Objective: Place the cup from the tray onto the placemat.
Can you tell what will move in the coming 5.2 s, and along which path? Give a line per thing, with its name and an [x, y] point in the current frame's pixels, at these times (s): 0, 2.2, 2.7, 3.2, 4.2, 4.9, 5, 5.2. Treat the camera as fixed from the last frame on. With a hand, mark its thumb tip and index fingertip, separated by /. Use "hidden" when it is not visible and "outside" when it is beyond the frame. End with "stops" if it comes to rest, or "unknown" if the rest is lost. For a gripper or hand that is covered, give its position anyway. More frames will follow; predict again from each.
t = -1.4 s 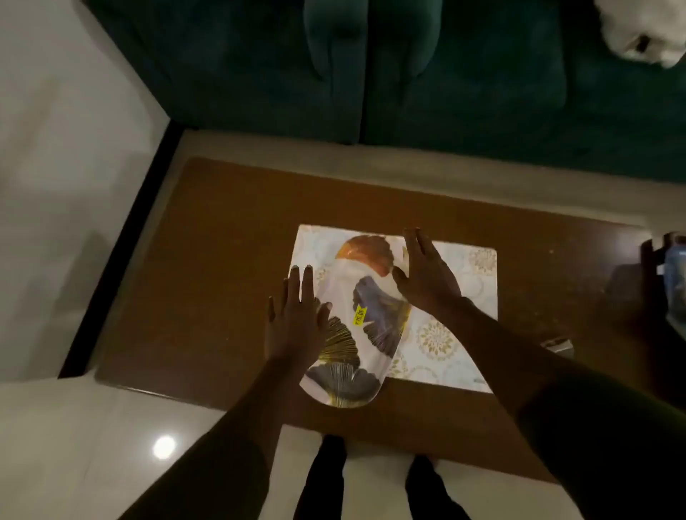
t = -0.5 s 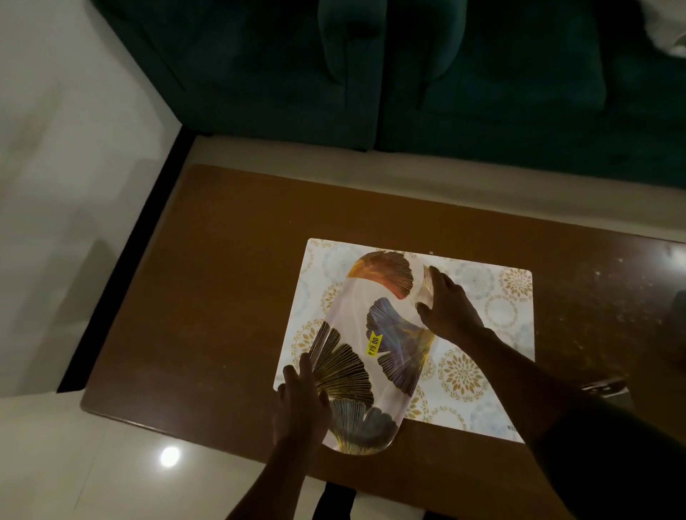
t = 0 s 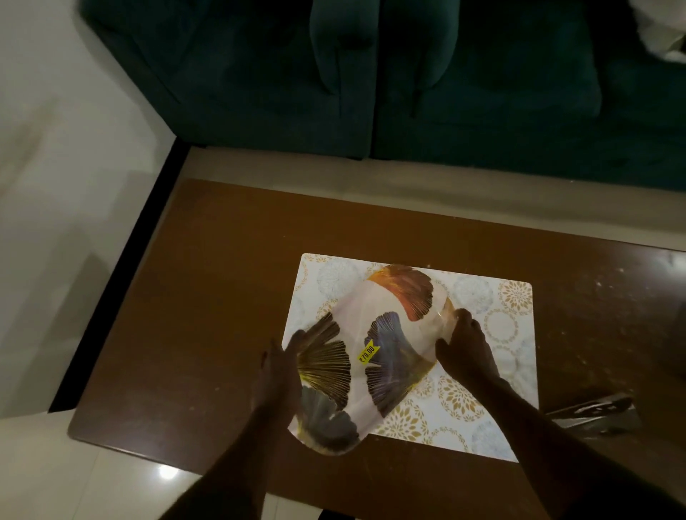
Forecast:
oval leaf-patterned serving tray: [367, 358] [387, 349] [385, 342] [350, 348] [396, 341] stops
metal napkin holder: [596, 416] [590, 405] [574, 387] [575, 376] stops
left hand: [300, 353]/[296, 335] [510, 357]/[497, 324] [545, 351]/[534, 317] [521, 329]/[506, 302] outside outside outside outside
right hand: [436, 340]/[453, 315] [585, 401]/[622, 373] [567, 392]/[596, 345] [618, 335]/[630, 325] outside outside outside outside

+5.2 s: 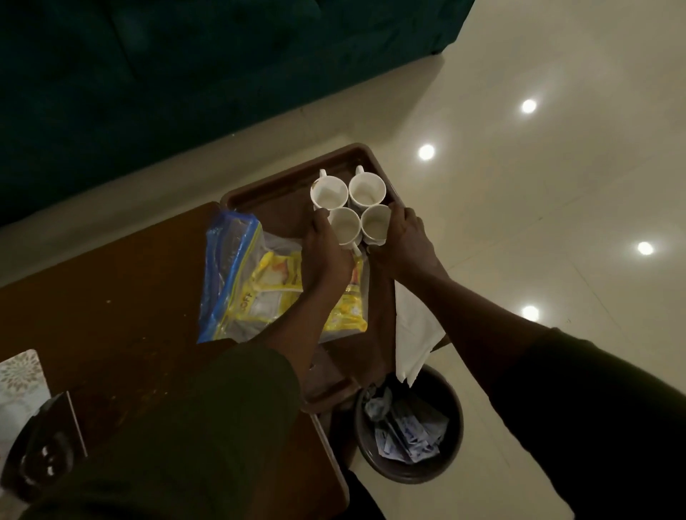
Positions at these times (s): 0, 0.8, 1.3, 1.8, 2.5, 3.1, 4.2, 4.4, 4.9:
white cup: [343, 226] [322, 217] [40, 293] outside outside outside outside outside outside
white cup: [376, 224] [359, 207] [33, 279] outside outside outside outside outside outside
left hand: [344, 244]/[327, 211] [329, 240]/[305, 204] outside outside outside outside outside outside outside
right hand: [369, 245]/[390, 206] [338, 237]/[361, 192] outside outside outside outside outside outside outside

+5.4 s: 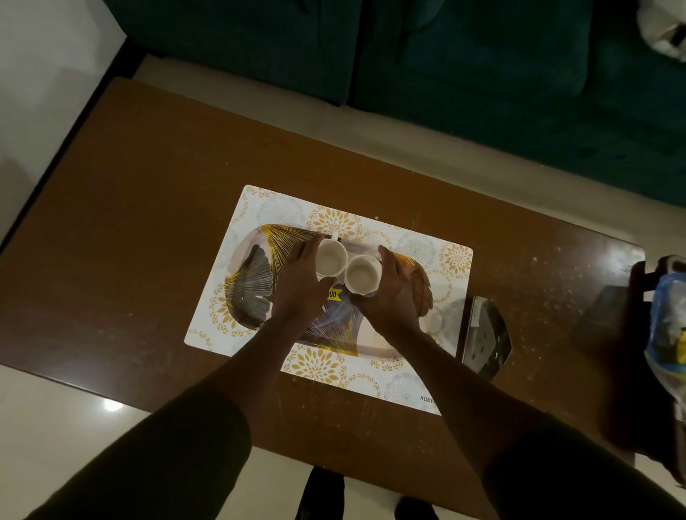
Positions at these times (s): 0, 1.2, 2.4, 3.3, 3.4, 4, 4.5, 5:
white cup: [362, 274] hidden hidden [361, 260] stops
white cup: hidden outside outside outside outside [390, 322] [337, 319] [328, 319]
white cup: hidden hidden outside outside outside [423, 309] [378, 327] [381, 325]
left hand: [340, 273]/[326, 234] [395, 213]/[371, 183] outside outside outside [397, 321]/[367, 285] [354, 324]/[323, 293] [305, 331]/[328, 287]
right hand: [343, 288]/[378, 249] [446, 220]/[483, 184] outside outside outside [402, 333]/[421, 277] [370, 346]/[380, 297] [365, 339]/[391, 300]

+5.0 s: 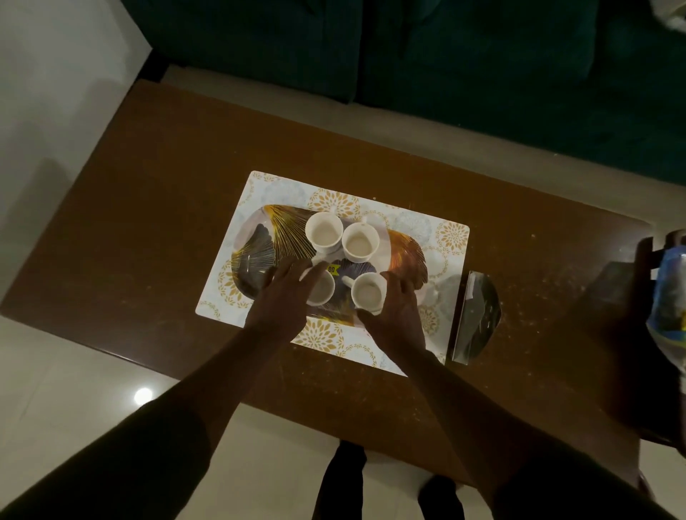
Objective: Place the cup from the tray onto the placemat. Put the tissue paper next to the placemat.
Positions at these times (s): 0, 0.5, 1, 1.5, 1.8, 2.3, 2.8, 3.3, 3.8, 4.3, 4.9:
white cup: [318, 286] [309, 287] [313, 276] [314, 269] stops
white cup: [369, 293] [348, 298] [352, 283] [352, 280] [340, 277] stops
white tissue paper: outside outside outside outside outside outside outside outside outside outside [571, 292]
left hand: [301, 303]/[322, 262] [314, 308]/[302, 266] [316, 289]/[301, 258] [314, 286]/[300, 249] [317, 255]/[293, 225] [495, 238]/[476, 203] outside outside outside outside [552, 258]/[546, 249]
right hand: [355, 309]/[381, 273] [345, 321]/[369, 289] [342, 305]/[362, 303] [336, 299]/[362, 297] [378, 255]/[394, 250] [566, 246]/[574, 230] outside outside outside outside [564, 332]/[575, 324]

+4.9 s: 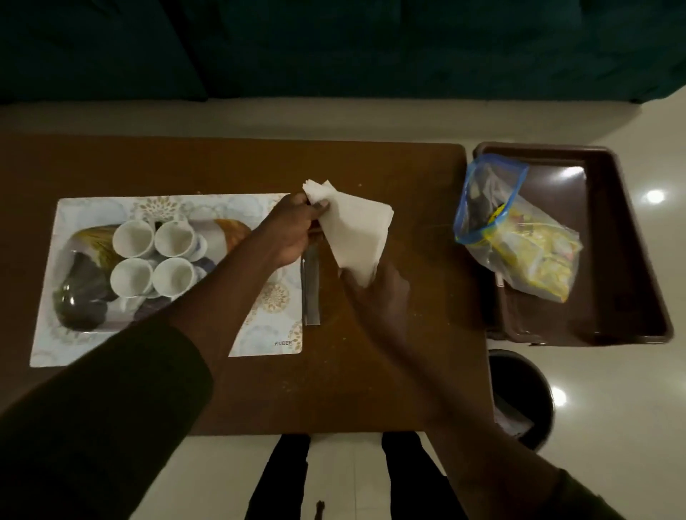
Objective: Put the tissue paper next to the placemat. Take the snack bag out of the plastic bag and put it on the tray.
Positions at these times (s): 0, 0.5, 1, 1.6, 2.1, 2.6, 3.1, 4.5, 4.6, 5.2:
metal napkin holder: [311, 284] [299, 292] [299, 287] [298, 280] [300, 262] stops
white tissue paper: [355, 228] [309, 256] [309, 269] [298, 270] [296, 287] [316, 258] stops
clear zip bag with blue seal: [517, 231] [517, 231] [517, 231] [517, 231] [517, 231] [517, 231] [487, 229] [433, 209] stops
yellow soya chunks packet: hidden hidden hidden hidden hidden hidden hidden [484, 224] [459, 216] [468, 235]
left hand: [327, 203]/[331, 196] [294, 223]/[303, 214] [298, 227]/[314, 231] [284, 239]/[307, 230] [279, 238]/[301, 225] [366, 204]/[386, 190] [477, 224]/[473, 214] [406, 192]/[423, 135] [409, 196]/[425, 137] [413, 205]/[424, 141]
right hand: [344, 268]/[361, 257] [296, 301]/[305, 287] [288, 298]/[308, 281] [295, 279]/[307, 274] [295, 272]/[310, 272] [413, 237]/[416, 234] [537, 206]/[548, 201] [443, 192]/[434, 189] [411, 205]/[430, 194] [444, 225]/[444, 217]

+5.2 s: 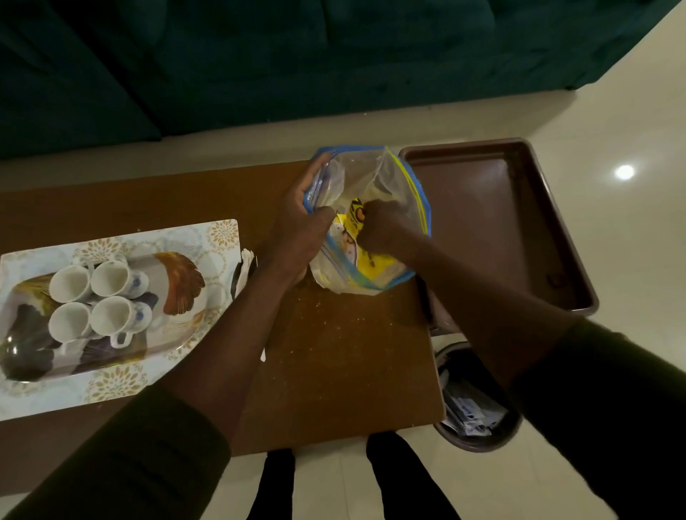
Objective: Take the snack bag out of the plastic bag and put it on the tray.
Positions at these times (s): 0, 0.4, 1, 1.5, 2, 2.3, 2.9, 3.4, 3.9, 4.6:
clear zip bag with blue seal: [364, 221] [349, 218] [380, 205] [388, 198] [397, 195] [402, 194] [413, 191] [385, 213] [405, 205] [419, 206]
yellow soya chunks packet: [361, 238] [449, 141] [504, 254] [492, 242] stops
yellow soya chunks packet: hidden [345, 244] [374, 235] [382, 227] [400, 215] [411, 208] [432, 194] [467, 136] [534, 236] [514, 252]
left hand: [327, 215]/[328, 156] [315, 209]/[305, 151] [354, 193]/[349, 131] [363, 184]/[360, 122] unknown
right hand: [367, 230]/[370, 222] [457, 131]/[445, 103] [494, 237]/[472, 231] [462, 170]/[450, 168] unknown

